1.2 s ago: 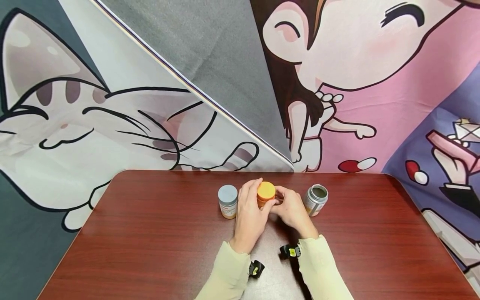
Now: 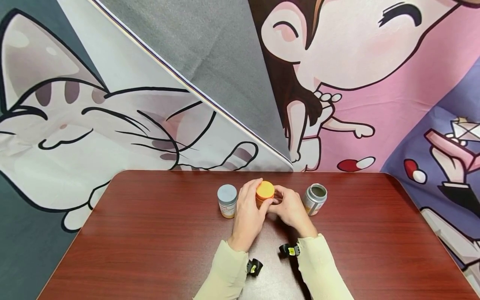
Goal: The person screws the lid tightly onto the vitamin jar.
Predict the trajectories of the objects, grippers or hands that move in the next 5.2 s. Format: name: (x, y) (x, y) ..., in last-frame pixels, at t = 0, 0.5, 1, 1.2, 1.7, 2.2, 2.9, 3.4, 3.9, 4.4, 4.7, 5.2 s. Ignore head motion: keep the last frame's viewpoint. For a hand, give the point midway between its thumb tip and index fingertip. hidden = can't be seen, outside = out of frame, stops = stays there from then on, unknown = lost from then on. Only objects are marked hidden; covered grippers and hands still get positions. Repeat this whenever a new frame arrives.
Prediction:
left hand: (267, 191) (267, 191) (266, 190) (265, 189) (267, 188) (278, 194) (304, 220) (315, 239) (316, 248) (317, 250) (319, 252) (311, 248)
right hand: (266, 200) (265, 200) (266, 199) (269, 196) (277, 191) (299, 179) (316, 183) (314, 187) (312, 191) (311, 193) stops

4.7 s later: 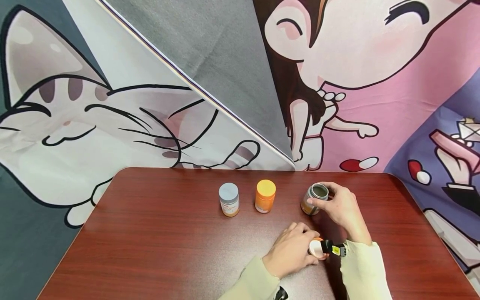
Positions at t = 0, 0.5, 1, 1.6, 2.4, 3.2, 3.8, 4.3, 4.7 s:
grey jar lid with orange and white inside: (317, 248) (313, 243) (304, 228) (300, 210) (302, 197) (308, 189) (318, 188) (323, 190) (322, 190)
left hand: (320, 252) (312, 247) (304, 229) (302, 209) (304, 197) (313, 187) (320, 187) (324, 189) (323, 189)

